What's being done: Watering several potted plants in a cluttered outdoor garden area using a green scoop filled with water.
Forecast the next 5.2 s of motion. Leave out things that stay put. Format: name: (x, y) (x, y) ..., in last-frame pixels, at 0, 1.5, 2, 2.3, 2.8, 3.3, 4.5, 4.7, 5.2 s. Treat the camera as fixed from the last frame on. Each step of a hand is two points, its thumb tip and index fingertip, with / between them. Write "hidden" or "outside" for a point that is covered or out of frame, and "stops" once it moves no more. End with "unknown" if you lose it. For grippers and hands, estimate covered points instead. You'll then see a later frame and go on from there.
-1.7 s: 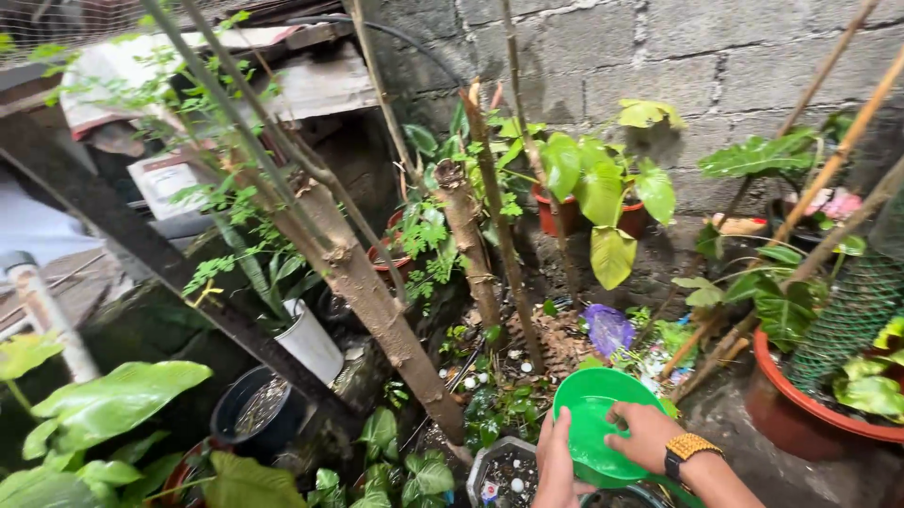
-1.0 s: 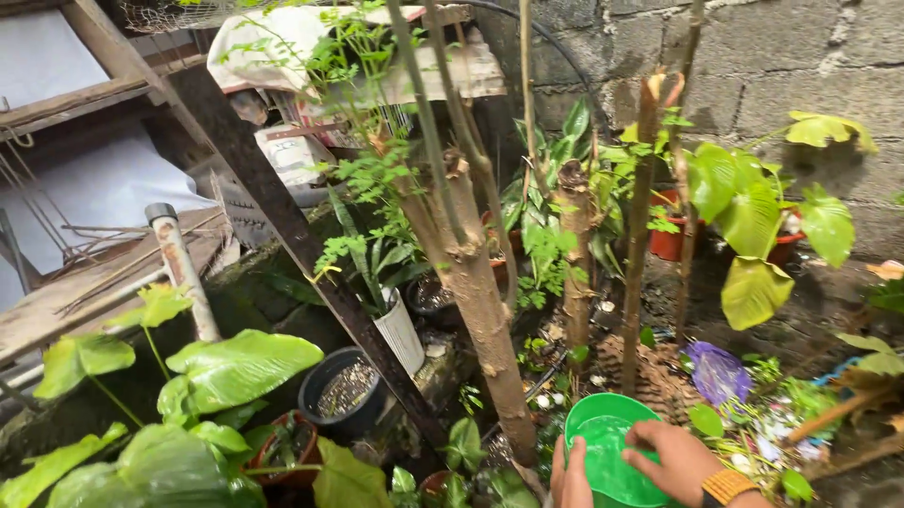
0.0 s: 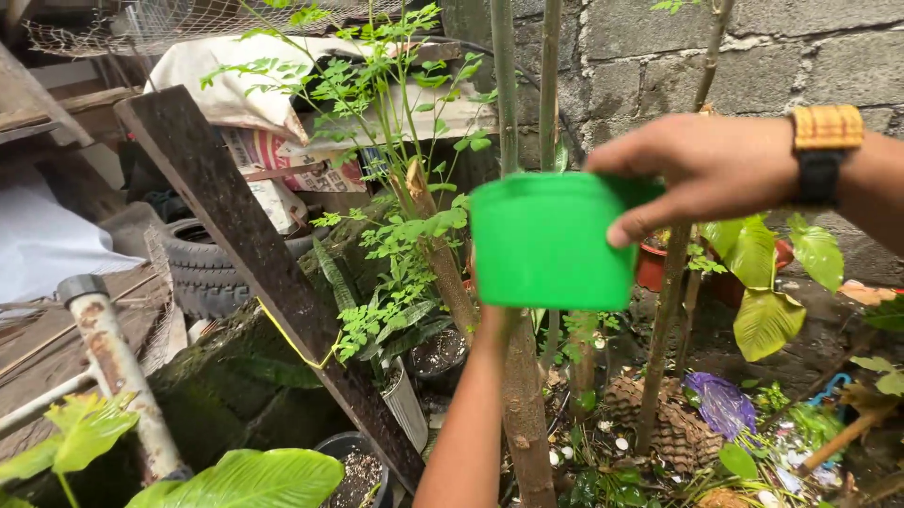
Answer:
green plastic water scoop: (554, 240) (590, 312) (638, 400) (603, 393) outside outside outside outside outside
left hand: (522, 237)/(505, 228) (526, 285)/(525, 283) (542, 320)/(547, 332) (529, 339)/(530, 334) (596, 466)/(582, 469) outside outside outside outside
right hand: (615, 247)/(599, 219) (616, 317)/(568, 275) (647, 390)/(595, 354) (625, 393)/(588, 355) outside outside outside outside outside

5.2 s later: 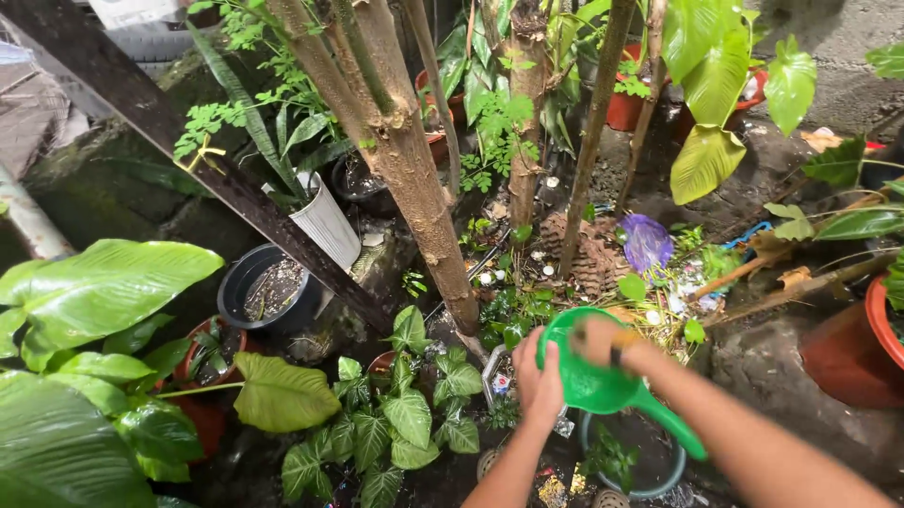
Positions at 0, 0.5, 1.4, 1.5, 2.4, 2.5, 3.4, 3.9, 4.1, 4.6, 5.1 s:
green plastic water scoop: (593, 361) (579, 358) (494, 358) (486, 367) (575, 347) (573, 329) (649, 350) (705, 391) (706, 378) (739, 375) (752, 391)
left hand: (551, 344)/(539, 328) (535, 341)/(526, 331) (450, 345)/(441, 332) (440, 357)/(432, 345) (535, 326)/(525, 319) (534, 313)/(524, 305) (615, 320)/(602, 306) (671, 357)/(661, 344) (674, 340)/(669, 330) (708, 334)/(697, 315) (722, 277)/(730, 288)
right hand: (573, 341)/(574, 338) (605, 160)/(591, 150) (496, 375)/(494, 353) (489, 387)/(486, 365) (596, 166)/(588, 157) (591, 141)/(588, 150) (783, 187)/(767, 187) (670, 390)/(673, 398) (878, 250)/(874, 236) (705, 375)/(714, 379) (828, 266)/(819, 264)

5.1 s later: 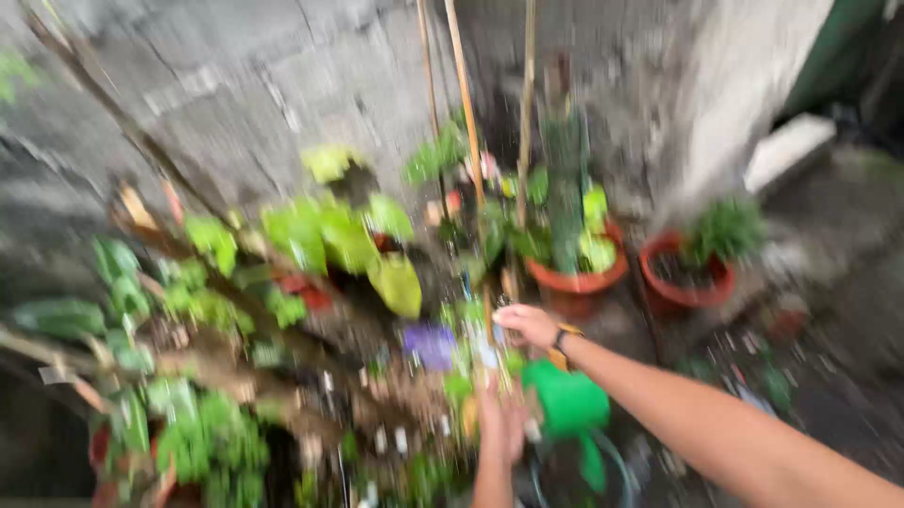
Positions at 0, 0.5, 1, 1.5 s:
green plastic water scoop: (568, 401) (528, 400) (528, 400) (506, 412)
left hand: (470, 365)/(484, 358) (519, 460)/(518, 458) (523, 484)/(520, 480) (491, 449)/(483, 445)
right hand: (500, 300)/(497, 300) (600, 421)/(605, 418) (566, 437)/(570, 431) (528, 450)/(520, 444)

